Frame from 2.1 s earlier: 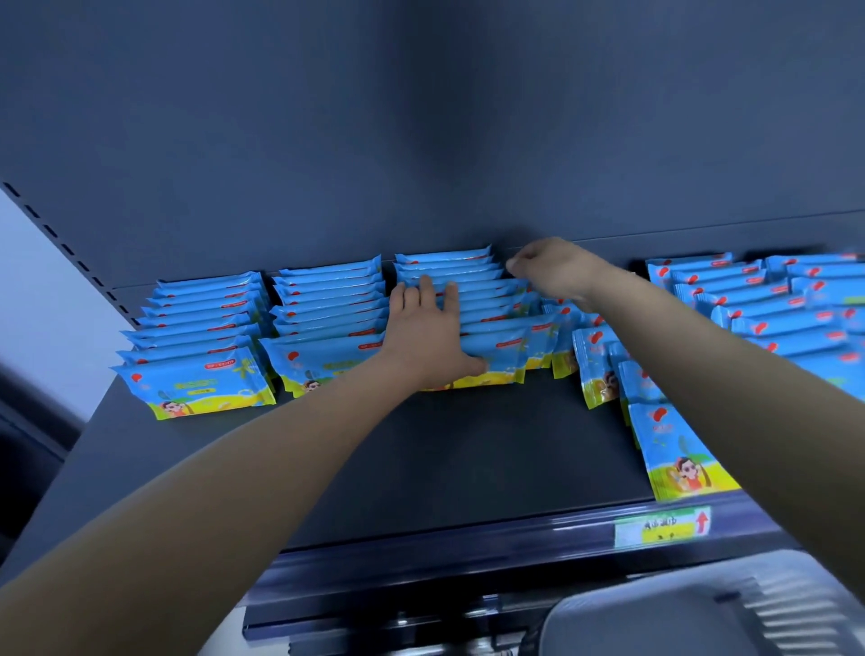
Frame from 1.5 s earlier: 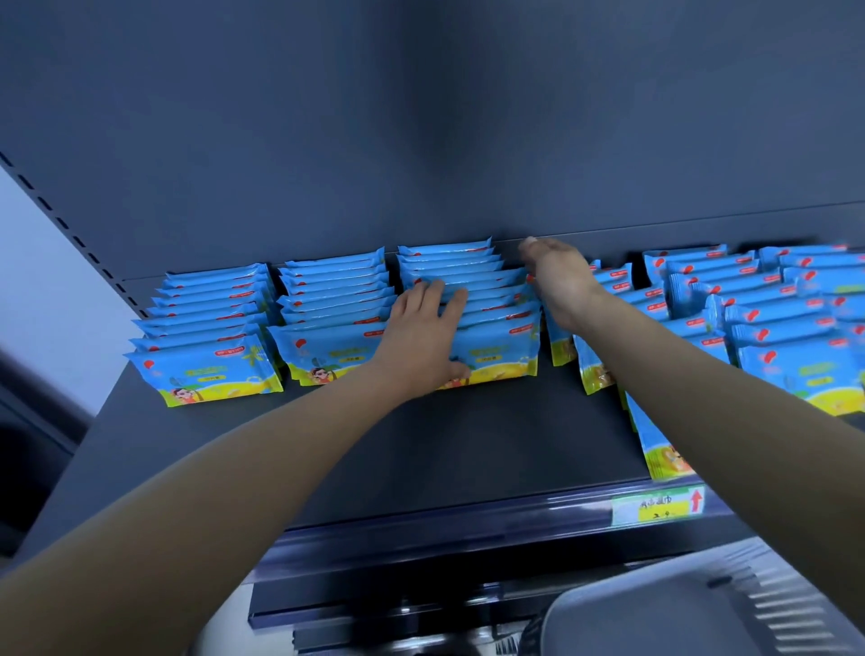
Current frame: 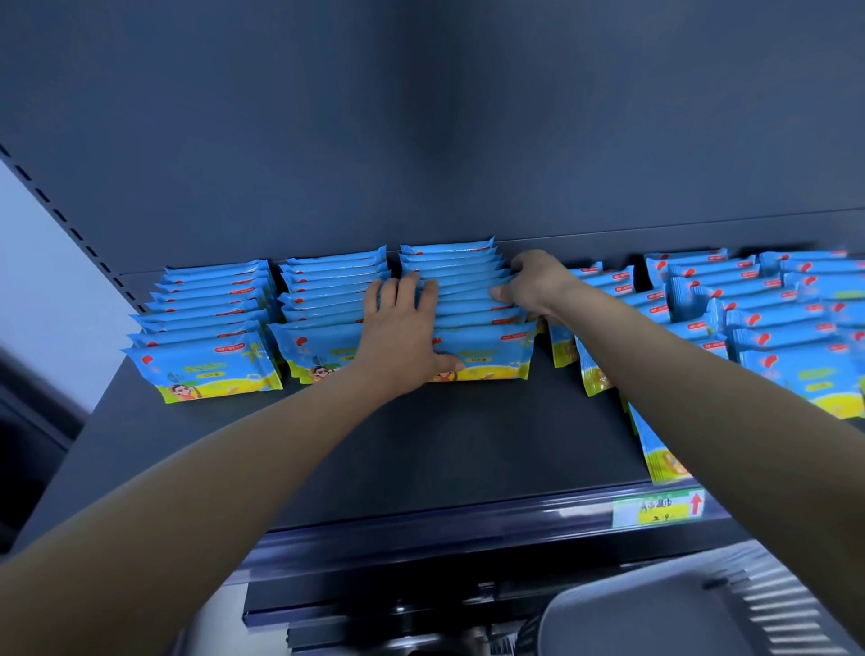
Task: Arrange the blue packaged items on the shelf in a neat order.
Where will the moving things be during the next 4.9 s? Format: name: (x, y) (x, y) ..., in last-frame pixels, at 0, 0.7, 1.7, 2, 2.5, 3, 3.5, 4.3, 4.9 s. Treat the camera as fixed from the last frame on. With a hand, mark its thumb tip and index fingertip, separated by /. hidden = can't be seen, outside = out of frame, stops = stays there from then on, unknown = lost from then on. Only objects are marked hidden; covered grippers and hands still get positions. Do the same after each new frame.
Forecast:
left hand: (464, 362)/(434, 276) (466, 362)/(427, 272) (470, 357)/(466, 291) (471, 354)/(461, 290) (377, 355)/(355, 277) (441, 366)/(408, 311) (442, 347)/(405, 311) (447, 348)/(436, 304) (455, 346)/(454, 284)
right hand: (491, 288)/(506, 277) (506, 296)/(521, 282) (516, 276)/(515, 288) (475, 314)/(499, 305) (491, 365)/(509, 274) (499, 358)/(515, 292) (492, 357)/(506, 304) (503, 347)/(506, 293) (507, 340)/(509, 284)

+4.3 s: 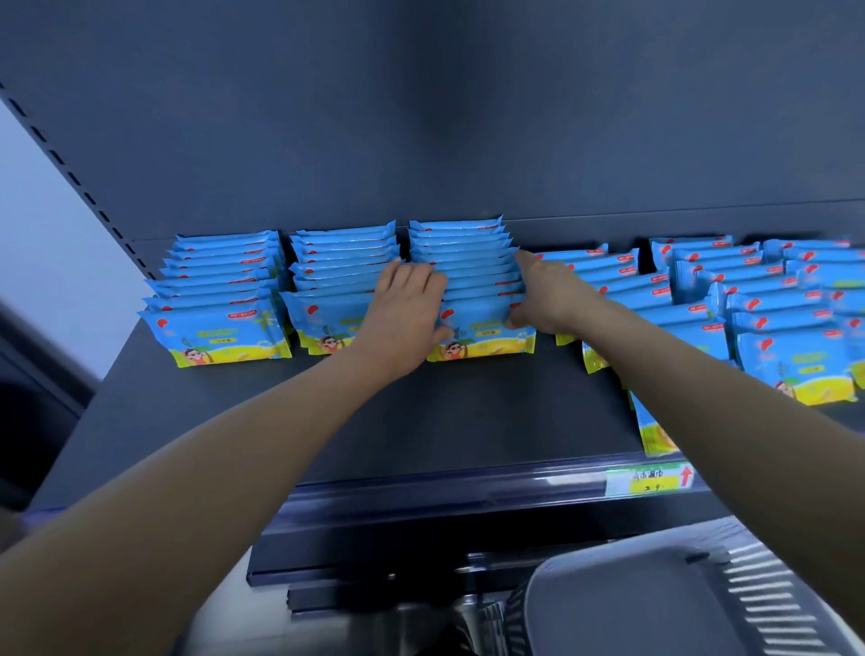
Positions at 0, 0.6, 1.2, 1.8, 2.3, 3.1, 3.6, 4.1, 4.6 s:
row of blue wipe packs: (624, 293) (624, 293) (624, 293) (640, 305) (624, 293) (617, 290) (601, 274) stops
blue and yellow wipe pack: (669, 419) (669, 419) (669, 419) (669, 419) (669, 419) (639, 389) (617, 366) stops
blue and yellow wipe pack: hidden hidden (673, 350) (673, 350) (659, 346) (640, 331) (622, 307) (606, 300) (606, 304)
left hand: (454, 321)/(444, 279) (461, 320)/(462, 260) (561, 325)/(557, 253) (677, 358)/(633, 271) (669, 366)/(631, 282) (648, 364)/(615, 279) (606, 316)/(604, 251) (598, 314)/(560, 216) (606, 311)/(562, 223)
right hand: (508, 322)/(513, 270) (512, 316)/(516, 262) (625, 296)/(625, 250) (624, 269)/(616, 248) (584, 261)/(581, 247) (586, 264)/(588, 257) (596, 235)/(576, 216) (630, 222)/(632, 206) (646, 225)/(625, 218)

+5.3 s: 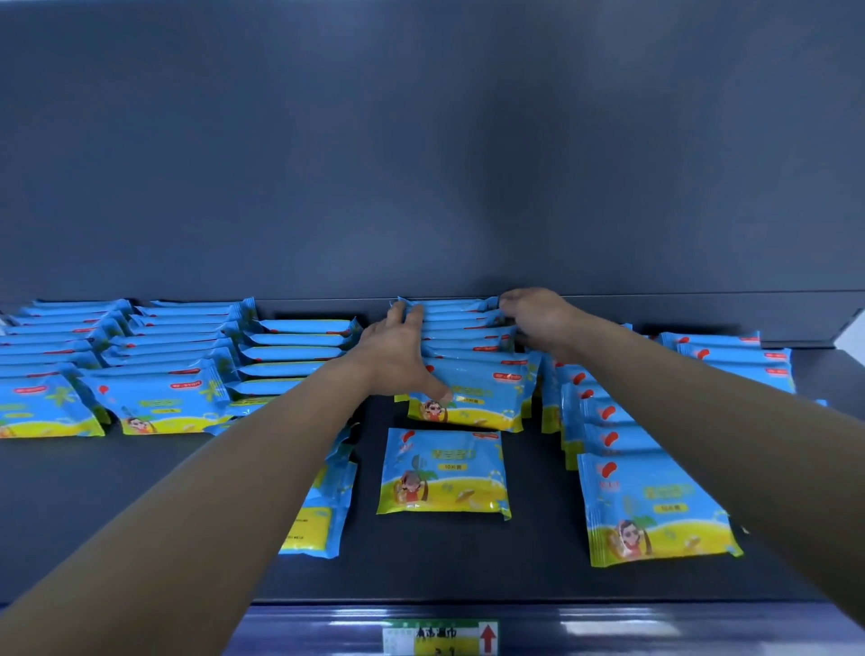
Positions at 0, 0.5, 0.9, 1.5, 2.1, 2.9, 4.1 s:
row of blue wipe packs: (288, 383) (288, 383) (288, 383) (288, 383) (284, 424) (297, 370) (300, 369)
row of blue wipe packs: (459, 354) (453, 354) (450, 354) (450, 355) (436, 357) stops
blue and yellow wipe pack: (468, 395) (452, 399) (448, 400) (449, 397) (443, 401) stops
left hand: (452, 398)/(424, 299) (444, 411)/(412, 302) (439, 409)/(414, 304) (426, 392)/(403, 301) (286, 537)/(289, 390) (267, 402)/(267, 347) (279, 412)/(291, 340)
right hand: (506, 306)/(499, 307) (500, 304)/(480, 317) (505, 295)/(476, 313) (519, 324)/(508, 304) (326, 419)/(323, 374) (306, 346)/(328, 304) (317, 326)/(343, 315)

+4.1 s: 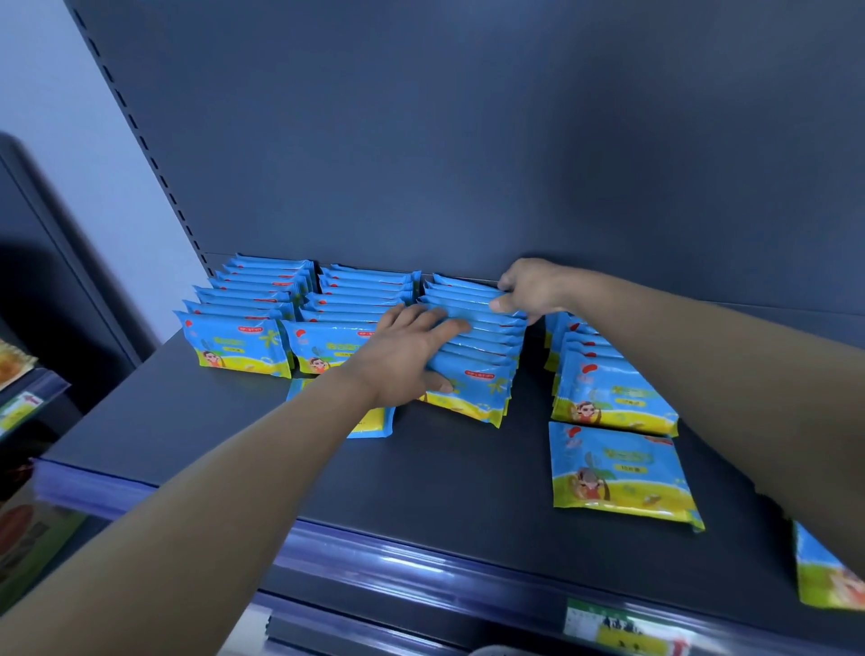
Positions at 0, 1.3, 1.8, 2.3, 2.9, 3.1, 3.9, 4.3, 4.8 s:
blue and yellow wipe pack: (345, 410) (345, 410) (345, 410) (345, 410) (345, 410) (345, 410) (334, 375) (329, 417) (341, 396)
left hand: (453, 382)/(470, 316) (458, 386)/(468, 313) (462, 391)/(471, 313) (476, 393)/(474, 302) (465, 402)/(471, 306) (417, 404)/(409, 343) (326, 340)/(350, 322) (356, 387)/(354, 332) (355, 400)/(358, 356)
right hand: (488, 305)/(506, 298) (491, 330)/(479, 283) (501, 319)/(482, 290) (515, 297)/(508, 286) (512, 324)/(505, 311) (478, 378)/(481, 339) (464, 395)/(448, 340) (470, 390)/(445, 339) (472, 392)/(447, 339)

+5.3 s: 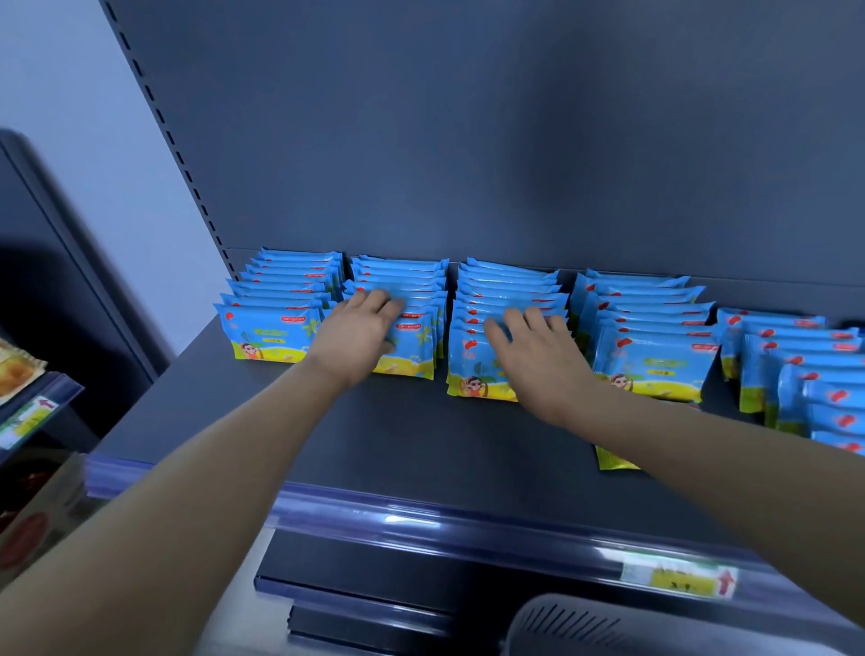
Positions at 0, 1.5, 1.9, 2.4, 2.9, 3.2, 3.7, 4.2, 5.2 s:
row of blue wipe packs: (645, 326) (645, 326) (645, 326) (645, 326) (645, 326) (645, 326) (658, 328) (668, 337) (642, 341)
blue and yellow wipe pack: (643, 438) (643, 438) (643, 438) (643, 438) (641, 436) (639, 389) (630, 375) hidden hidden
blue and yellow wipe pack: (657, 367) (591, 370) (626, 372) (637, 372) (746, 383) (772, 338) (761, 392) (690, 400) (668, 395)
left hand: (393, 339)/(401, 293) (486, 345)/(494, 305) (491, 360)/(493, 310) (526, 360)/(520, 313) (649, 457)/(624, 396) (645, 392)/(635, 353) (634, 374)/(632, 325) (608, 362)/(625, 314) (644, 392)/(637, 307)
right hand: (528, 368)/(494, 316) (611, 366)/(603, 345) (661, 369)/(647, 348) (671, 367)/(658, 347) (776, 373)/(766, 351) (818, 337)/(820, 310) (786, 388)/(785, 360) (711, 393)/(703, 372) (673, 283)/(686, 297)

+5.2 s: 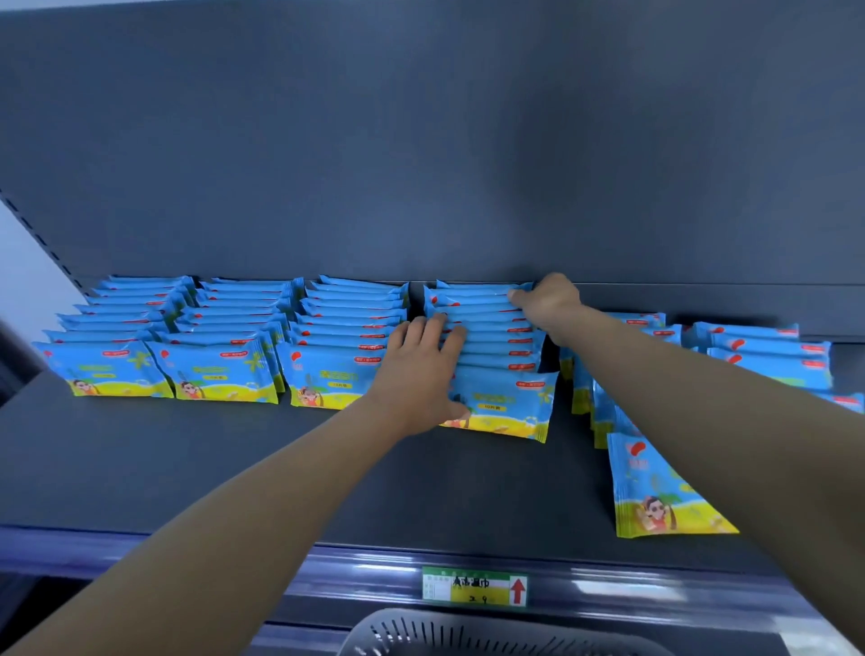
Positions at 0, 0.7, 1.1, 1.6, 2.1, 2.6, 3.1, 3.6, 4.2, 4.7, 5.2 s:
row of blue wipe packs: (646, 399) (646, 399) (646, 399) (646, 399) (646, 399) (646, 399) (646, 399) (660, 403) (641, 390) (630, 386) (608, 343)
left hand: (471, 403)/(464, 318) (471, 405)/(466, 296) (470, 407)/(471, 305) (467, 409)/(471, 311) (470, 407)/(477, 301) (486, 411)/(493, 306) (596, 421)/(599, 340) (691, 495)/(676, 376) (661, 454)/(663, 367) (655, 442)/(651, 344) (624, 385)/(621, 312)
right hand: (512, 290)/(525, 303) (526, 296)/(526, 294) (504, 285)/(500, 289) (534, 274)/(522, 283) (550, 280)/(545, 286) (570, 287)/(556, 294) (665, 333)/(652, 326) (718, 355)/(703, 330) (649, 329)/(652, 299) (621, 332)/(647, 327) (665, 293)/(667, 302)

